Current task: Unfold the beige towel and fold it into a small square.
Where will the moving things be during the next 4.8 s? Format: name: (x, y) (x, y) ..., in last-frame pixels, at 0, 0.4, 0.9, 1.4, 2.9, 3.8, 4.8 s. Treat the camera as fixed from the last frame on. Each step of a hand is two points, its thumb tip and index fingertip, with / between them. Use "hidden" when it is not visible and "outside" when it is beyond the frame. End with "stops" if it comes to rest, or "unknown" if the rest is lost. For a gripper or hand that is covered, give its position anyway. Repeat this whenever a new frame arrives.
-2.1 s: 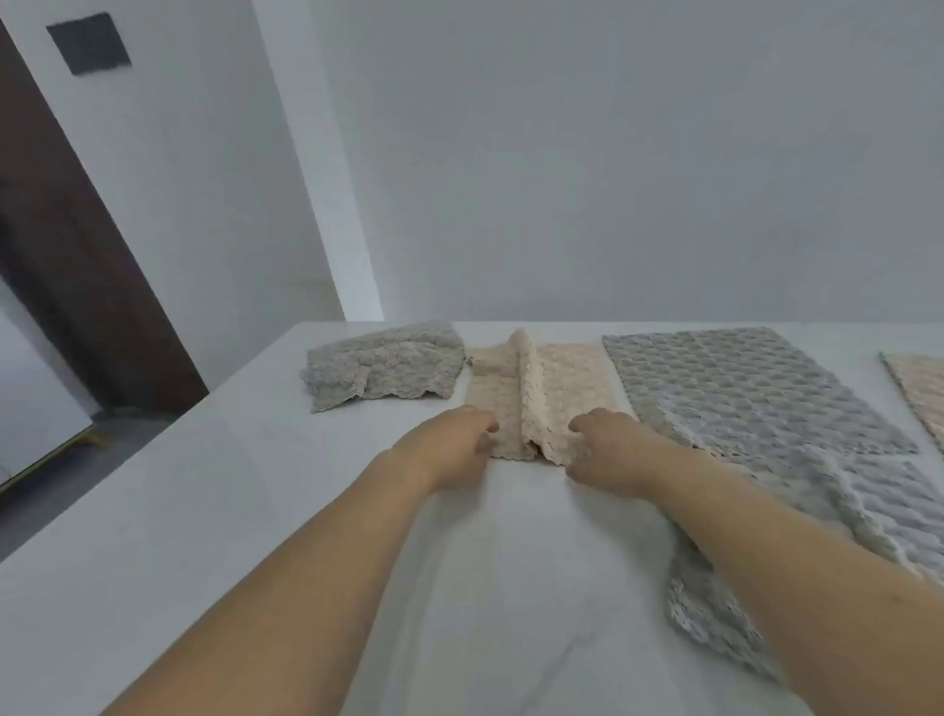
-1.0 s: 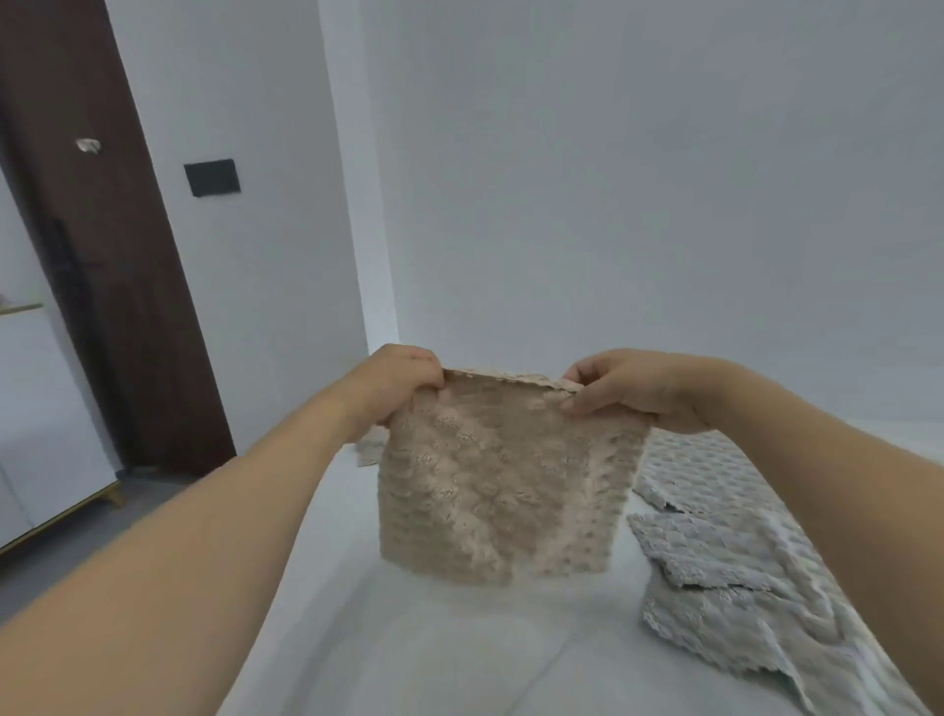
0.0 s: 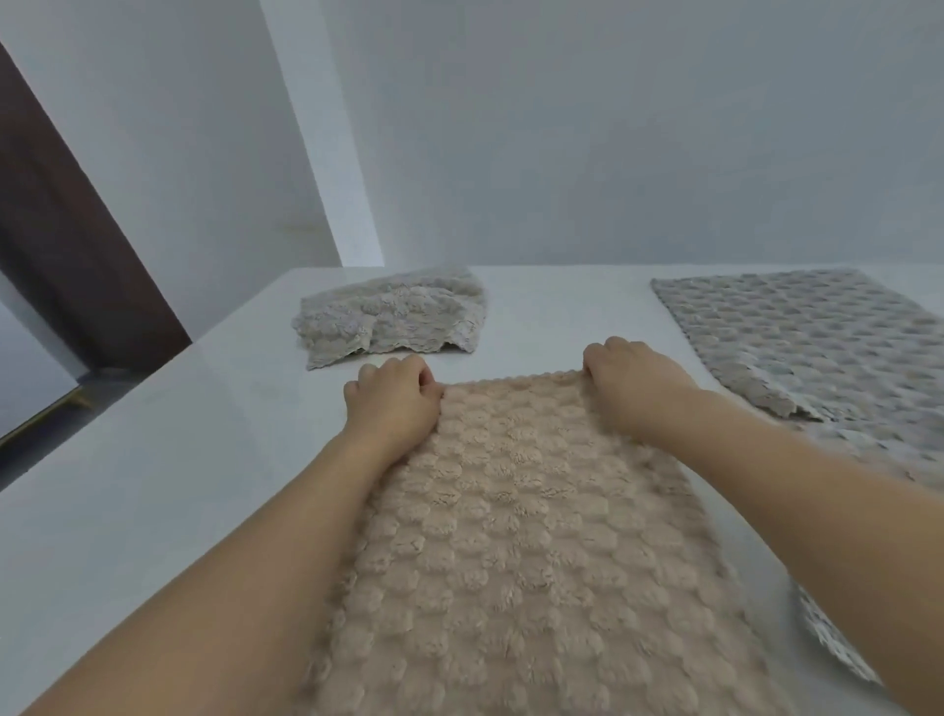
beige textured towel: (528, 531) (531, 522) (525, 522) (522, 521) (524, 523) (523, 528) (556, 615)
left hand: (435, 376)/(429, 389) (459, 358)/(468, 347) (494, 398)/(477, 363) (431, 406)/(415, 372) (500, 536)/(473, 468) (400, 559)/(385, 490) outside/(442, 699)
right hand: (600, 376)/(594, 372) (561, 368)/(550, 350) (532, 403)/(532, 365) (588, 400)/(594, 363) (564, 536)/(575, 466) (650, 563)/(663, 489) outside/(662, 688)

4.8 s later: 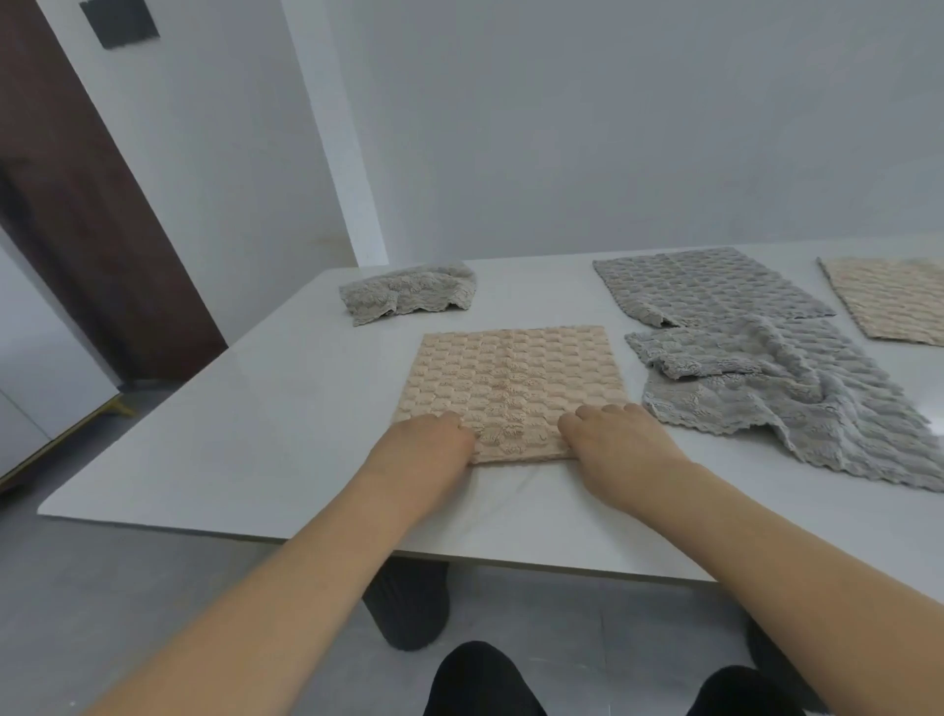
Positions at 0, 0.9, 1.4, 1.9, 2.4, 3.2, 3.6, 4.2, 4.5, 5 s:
left hand: (446, 443)/(458, 442) (448, 354)/(448, 367) (470, 351)/(464, 356) (462, 345)/(451, 355) (443, 349)/(434, 364) (499, 365)/(490, 340) (505, 365)/(496, 342) (475, 373)/(468, 347) (449, 365)/(440, 346) (501, 369)/(492, 344)
right hand: (584, 435)/(565, 426) (591, 362)/(602, 372) (600, 346)/(601, 352) (581, 342)/(584, 343) (575, 329)/(582, 340) (528, 361)/(528, 337) (529, 362)/(527, 335) (559, 357)/(559, 334) (564, 349)/(567, 325) (522, 365)/(517, 340)

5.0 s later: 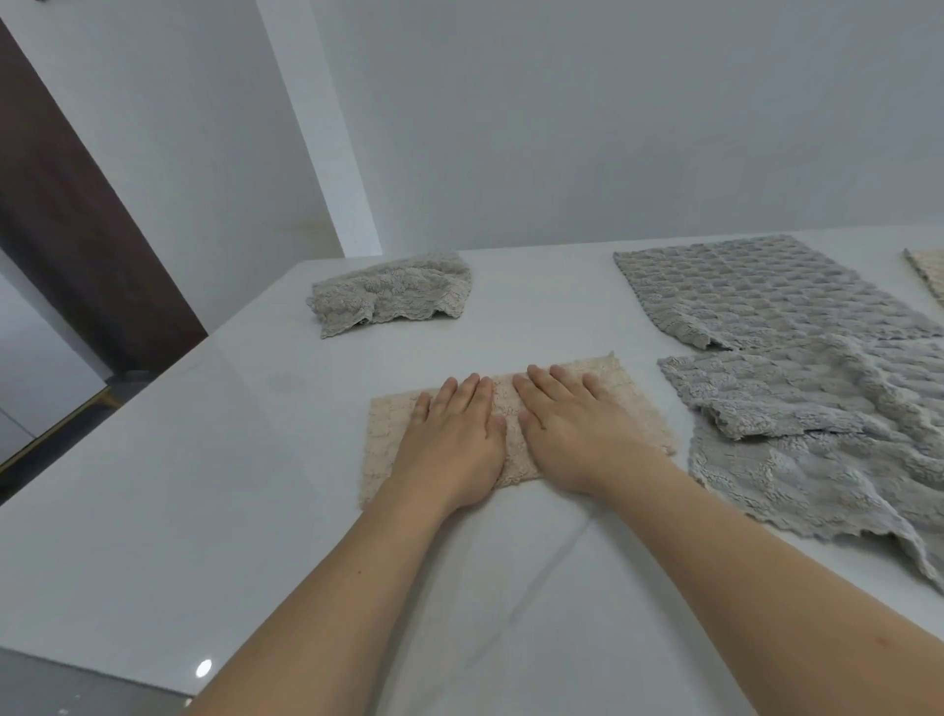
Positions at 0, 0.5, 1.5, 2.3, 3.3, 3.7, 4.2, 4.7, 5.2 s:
beige textured towel: (513, 431) (511, 429) (513, 428) (495, 425) (502, 457) (484, 467) (487, 472) (499, 419) (512, 415)
left hand: (495, 410)/(485, 372) (432, 419)/(421, 383) (486, 414)/(470, 375) (451, 485)/(431, 458) (409, 502)/(419, 503) (369, 524)/(398, 509) (400, 470)/(378, 500) (470, 340)/(445, 371) (491, 349)/(459, 370)
right hand: (522, 406)/(517, 368) (589, 391)/(588, 355) (532, 401)/(532, 364) (539, 389)/(554, 348) (467, 562)/(473, 541) (398, 646)/(444, 544) (521, 484)/(546, 514) (565, 376)/(572, 394) (539, 348)/(547, 349)

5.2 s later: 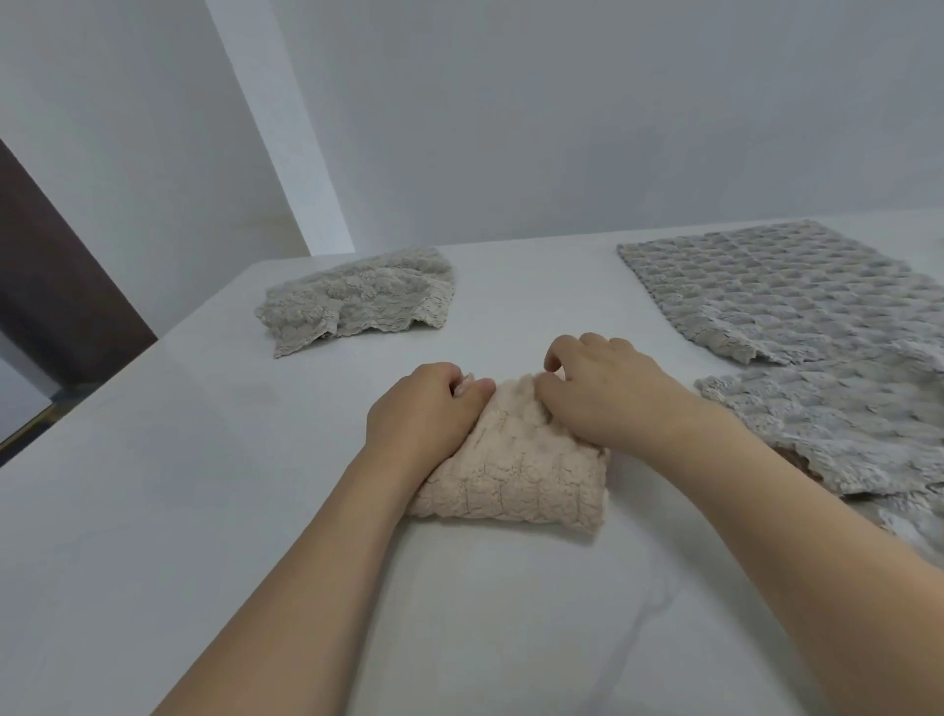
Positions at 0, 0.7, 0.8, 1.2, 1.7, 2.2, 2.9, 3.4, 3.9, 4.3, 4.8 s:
beige textured towel: (513, 455) (521, 440) (527, 439) (524, 422) (511, 418) (520, 409) (511, 414) (505, 398) (508, 393) (505, 402) (504, 408)
left hand: (484, 371)/(445, 400) (475, 413)/(471, 409) (482, 408)/(471, 417) (476, 405)/(465, 421) (461, 405)/(462, 413) (457, 408)/(477, 407) (438, 391)/(405, 441) (533, 462)/(502, 439) (510, 440)/(503, 410) (504, 446)/(489, 428) (505, 427)/(485, 434)
right hand: (545, 370)/(553, 368) (511, 372)/(554, 384) (517, 368)/(554, 381) (524, 352)/(552, 357) (528, 348)/(558, 355) (531, 344)/(558, 355) (528, 345)/(552, 359) (532, 333)/(555, 354) (563, 343)/(584, 328) (559, 344)/(577, 338) (557, 343)/(575, 337)

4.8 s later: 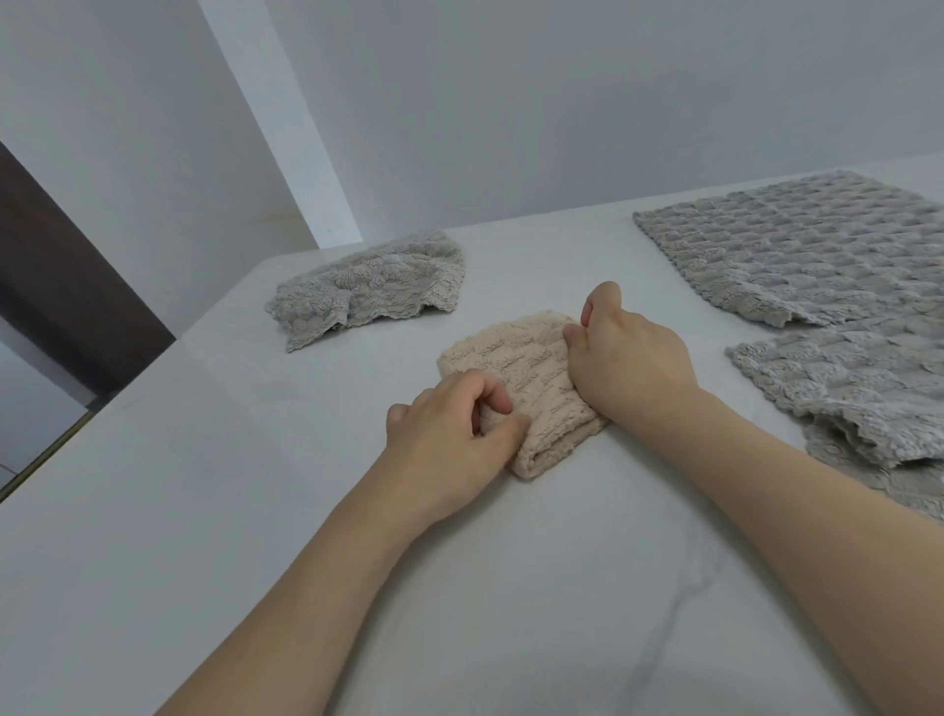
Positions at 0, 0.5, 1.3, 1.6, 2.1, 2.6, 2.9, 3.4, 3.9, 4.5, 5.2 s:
beige textured towel: (524, 388) (526, 390) (537, 401) (573, 417) (568, 417) (550, 424) (552, 425) (559, 420) (552, 418) (560, 420) (552, 431)
left hand: (526, 407)/(505, 415) (539, 446)/(493, 355) (521, 465)/(483, 357) (531, 404)/(527, 328) (521, 415)/(499, 363) (518, 418)/(501, 365) (519, 418)/(502, 363) (530, 395)/(502, 357) (467, 406)/(454, 368) (524, 405)/(501, 358) (544, 360)/(519, 374)
right hand: (577, 317)/(596, 310) (574, 317)/(576, 323) (602, 347)/(586, 351) (608, 382)/(588, 345) (615, 391)/(590, 351) (559, 390)/(542, 347) (569, 389)/(556, 345) (571, 387)/(558, 343) (620, 368)/(611, 336) (584, 375)/(572, 337) (619, 373)/(602, 358)

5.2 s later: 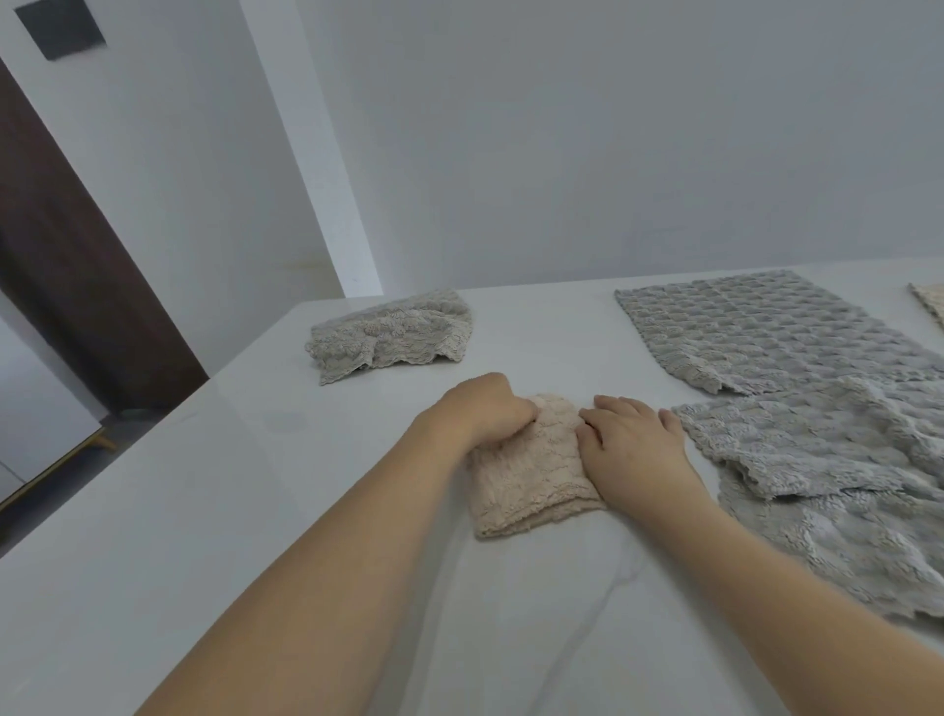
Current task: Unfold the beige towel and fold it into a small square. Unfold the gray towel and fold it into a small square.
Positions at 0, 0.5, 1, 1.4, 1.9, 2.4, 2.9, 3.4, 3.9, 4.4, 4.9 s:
beige textured towel: (534, 465) (551, 435) (557, 431) (510, 428) (259, 438) (218, 416) (214, 415) (195, 417) stops
small gray textured towel: (389, 335) (389, 335) (389, 335) (389, 335) (389, 335) (389, 335) (389, 335) (388, 331) (405, 343) (462, 417) (499, 504)
left hand: (530, 407)/(510, 417) (508, 370)/(499, 404) (498, 389)/(487, 410) (452, 388)/(442, 417) (192, 416)/(199, 437) (164, 401)/(166, 422) (166, 386)/(152, 362) (363, 370)/(369, 341) (378, 376)/(383, 364) (431, 471)/(427, 476) (445, 604)/(456, 567)
right hand: (586, 421)/(577, 409) (603, 389)/(606, 401) (601, 386)/(607, 378) (558, 388)/(551, 384) (297, 395)/(294, 402) (257, 384)/(259, 380) (327, 372)/(322, 361) (430, 360)/(426, 348) (450, 369)/(447, 365) (526, 460)/(546, 464) (662, 564)/(621, 562)

